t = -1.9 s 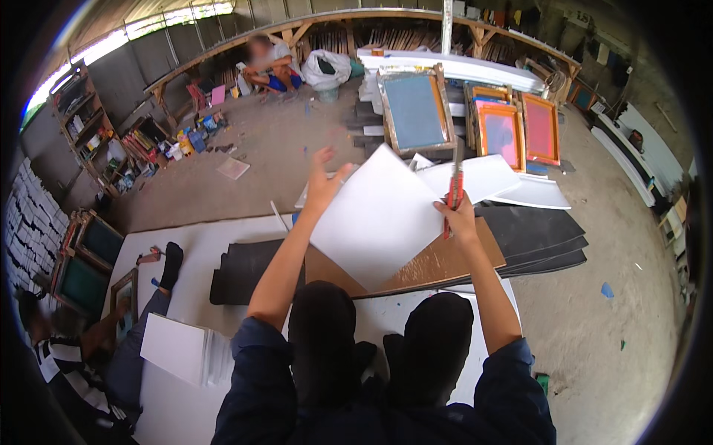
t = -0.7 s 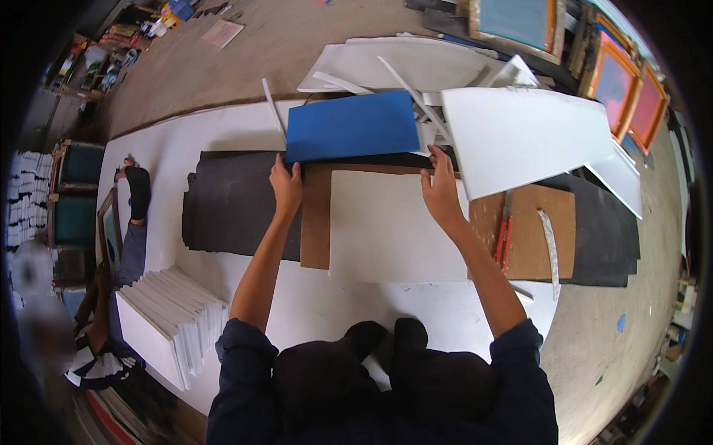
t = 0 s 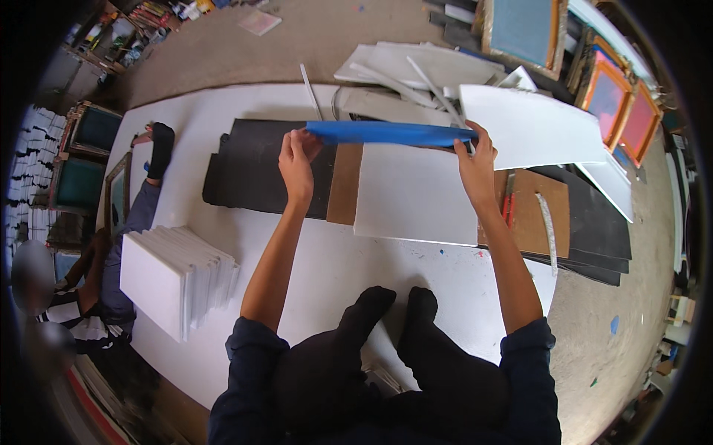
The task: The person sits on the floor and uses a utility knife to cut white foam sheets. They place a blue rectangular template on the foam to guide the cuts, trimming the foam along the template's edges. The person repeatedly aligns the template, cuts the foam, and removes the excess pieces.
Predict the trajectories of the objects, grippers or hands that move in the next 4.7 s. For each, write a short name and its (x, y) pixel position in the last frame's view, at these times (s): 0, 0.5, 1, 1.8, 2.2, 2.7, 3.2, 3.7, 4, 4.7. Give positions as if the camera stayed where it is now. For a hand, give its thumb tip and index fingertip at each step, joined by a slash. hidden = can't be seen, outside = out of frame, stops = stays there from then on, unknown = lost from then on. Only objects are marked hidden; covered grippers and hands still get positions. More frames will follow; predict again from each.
blue rectangular template: (390, 133) (436, 143) (419, 207) (418, 201) stops
left hand: (298, 131)/(309, 133) (292, 180)/(294, 148) (351, 227)/(350, 210) (355, 222)/(353, 204) (352, 225)/(352, 208) (350, 225)/(351, 208) (348, 224)/(350, 207) (350, 226)/(350, 210) (351, 225)/(350, 209) (351, 218)/(351, 203)
right hand: (455, 142)/(469, 125) (545, 210)/(553, 190) (476, 236)/(485, 224) (483, 234)/(491, 225) (482, 234)/(490, 224) (481, 233)/(486, 225) (481, 226)/(486, 218) stops

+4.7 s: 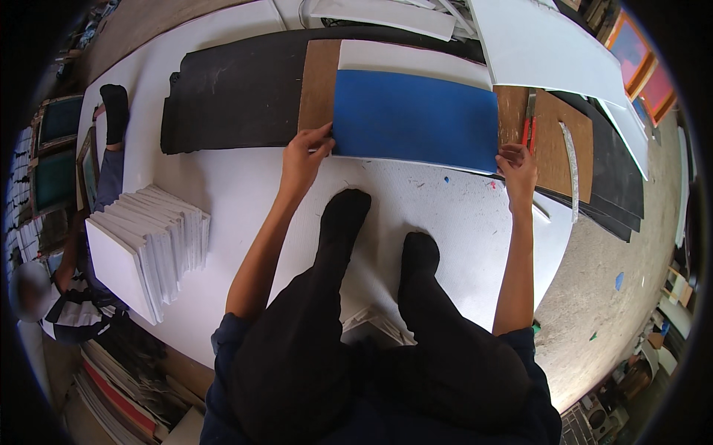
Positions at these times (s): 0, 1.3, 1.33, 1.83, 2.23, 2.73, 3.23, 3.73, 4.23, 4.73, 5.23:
white foam sheet: (414, 60) (412, 61) (411, 63) (422, 59) (551, 8) (452, 31) (464, 142) (431, 86) stops
blue rectangular template: (416, 118) (410, 104) (410, 101) (413, 104) (389, 63) (347, 238) (406, 90) (372, 115) stops
left hand: (332, 144)/(330, 125) (314, 115)/(308, 83) (312, 113)/(307, 82) (321, 105)/(316, 76) unknown
right hand: (498, 157)/(504, 147) (487, 127)/(503, 102) (485, 126)/(502, 99) (478, 128)/(492, 106) (558, 121)/(594, 119) (516, 135)/(561, 45) (515, 75)/(531, 31) (418, 125)/(429, 103) stops

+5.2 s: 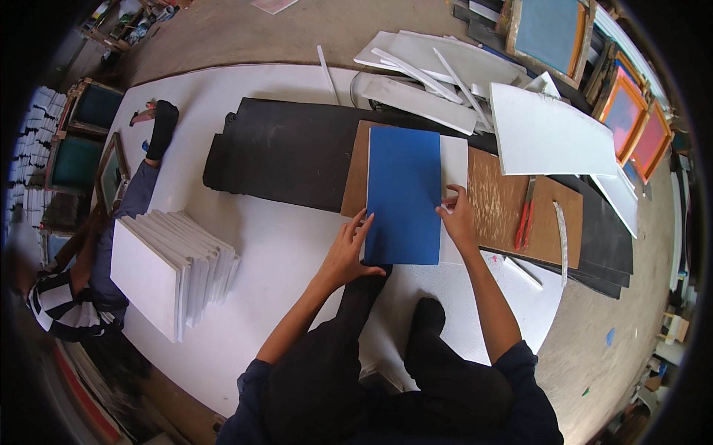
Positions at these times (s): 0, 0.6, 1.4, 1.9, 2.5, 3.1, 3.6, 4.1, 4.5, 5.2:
white foam sheet: (453, 175) (458, 162) (461, 161) (449, 180) stops
blue rectangular template: (403, 196) (408, 178) stops
red utility knife: (525, 217) (525, 217) (525, 217) (525, 217) (525, 217) (522, 207) (584, 243) (513, 317) (515, 291) (527, 312)
left hand: (380, 263)/(371, 212) (378, 243)/(368, 208) (370, 242)/(370, 216) (365, 209)/(359, 188) (391, 161)/(378, 136) (451, 220)/(464, 188) (559, 227)/(541, 173) (551, 356)/(548, 244) (522, 285)/(507, 257) (553, 310)/(529, 277)
right hand: (437, 209)/(448, 188) (441, 193)/(451, 176) (443, 193)/(447, 180) (444, 193)/(448, 180) (441, 195)/(452, 176) (511, 229)/(526, 217) (582, 280)/(583, 243) (496, 379)/(525, 325) (503, 353)/(529, 303) (509, 363)/(511, 330)

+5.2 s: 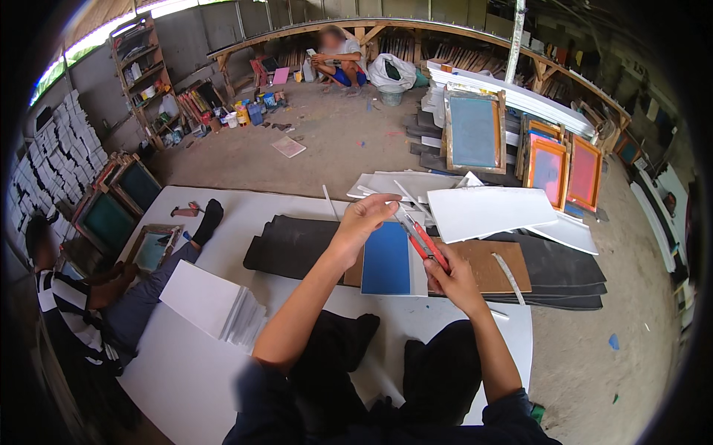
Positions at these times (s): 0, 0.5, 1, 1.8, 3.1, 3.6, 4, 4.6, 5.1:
white foam sheet: (417, 273) (417, 273) (417, 273) (417, 273) (417, 273) (418, 260) (417, 242) (419, 230) (420, 218)
blue rectangular template: (387, 259) (387, 259) (387, 259) (387, 259) (387, 259) (390, 256) (388, 246) stops
red utility knife: (422, 240) (425, 244) (441, 268) (427, 249) (421, 299) (421, 300) (424, 283) (430, 288) (408, 233)
left hand: (399, 205)/(398, 210) (410, 216)/(409, 216) (371, 259)/(366, 238) (382, 280)/(374, 249) (396, 286)/(401, 252) (401, 305)/(402, 277) (407, 289)/(404, 263) (407, 283)/(401, 252) (399, 277)/(396, 240)
right hand: (425, 263)/(423, 255) (426, 261)/(426, 256) (437, 264)/(442, 260) (427, 253)/(433, 249) (417, 292)/(418, 295) (418, 289)/(417, 295) (416, 274)/(420, 277) (425, 280)/(430, 282) (403, 222)/(405, 228)

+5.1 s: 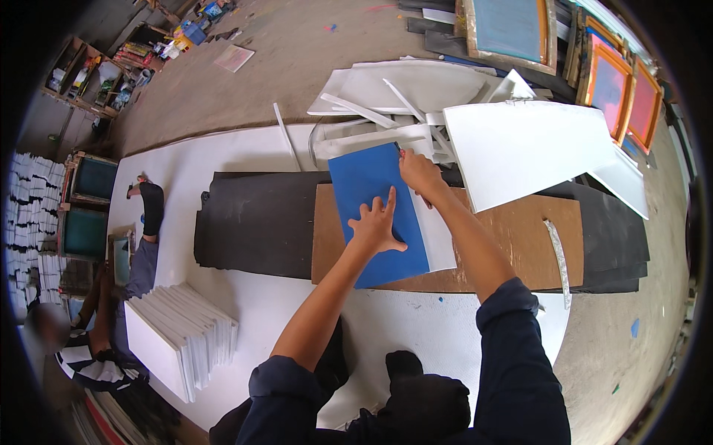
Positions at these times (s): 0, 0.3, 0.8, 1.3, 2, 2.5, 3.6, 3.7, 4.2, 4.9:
white foam sheet: (432, 225) (432, 225) (432, 225) (432, 225) (432, 225) (432, 225) (417, 216) (407, 231) (423, 370) (434, 301)
blue rectangular template: (379, 214) (379, 214) (379, 214) (379, 214) (379, 214) (379, 214) (375, 215) (365, 212) (298, 229) (298, 229)
red utility knife: (413, 176) (412, 174) (445, 296) (430, 201) (417, 186) (448, 309) (494, 249) (494, 249) (498, 242) (503, 233)
left hand: (400, 253)/(393, 189) (400, 254)/(392, 188) (402, 249)/(390, 185) (404, 254)/(391, 181) (409, 252)/(394, 180) (405, 249)/(389, 180) (419, 232)/(386, 199) (407, 230)/(375, 200) (372, 158)/(341, 117) (414, 168)/(403, 141)
right hand: (404, 157)/(409, 161) (405, 159)/(405, 169) (436, 277)/(439, 278) (426, 189)/(430, 191) (411, 184)/(415, 195) (440, 294)/(443, 296) (437, 203)/(446, 203) (435, 200)/(442, 200) (502, 227)/(498, 210) (480, 250)/(496, 234)

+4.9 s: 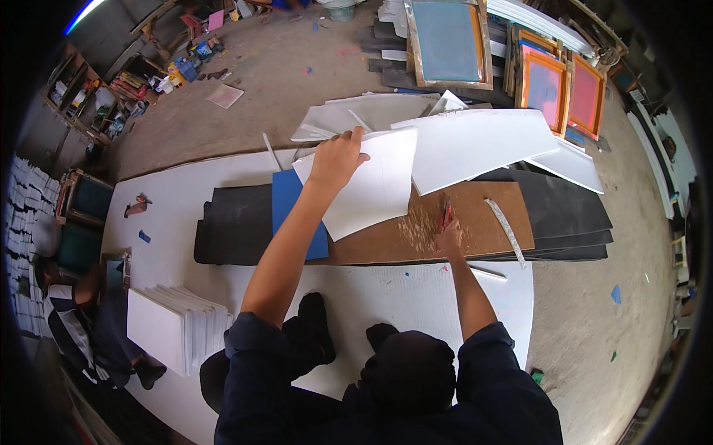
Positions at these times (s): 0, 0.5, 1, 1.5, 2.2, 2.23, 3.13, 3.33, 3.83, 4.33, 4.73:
white foam sheet: (362, 187) (326, 215) (324, 219) (326, 222) (327, 220) (327, 221) (323, 229) (324, 224) (327, 236) (323, 249) (326, 241)
red utility knife: (448, 216) (437, 215) (403, 192) (391, 182) (379, 190) (379, 191) (373, 180) (374, 179) (380, 199) (381, 205) (381, 215)
left hand: (360, 159)/(351, 142) (347, 168)/(344, 145) (356, 157)/(347, 148) (355, 157)/(347, 147) (355, 155)/(347, 145) (355, 154)/(347, 145) (360, 169)/(352, 154) (361, 164)/(351, 152) (363, 170)/(355, 156) (369, 181)/(360, 167) (368, 179)/(357, 165)
right hand: (432, 234)/(444, 221) (439, 224)/(434, 223) (407, 203)/(405, 209) (399, 201)/(409, 202) (384, 209)/(397, 208) (383, 209)/(396, 208) (377, 194)/(389, 191) (374, 194)/(391, 189) (382, 215)/(398, 211) (378, 203)/(388, 205) (384, 224)/(391, 217)

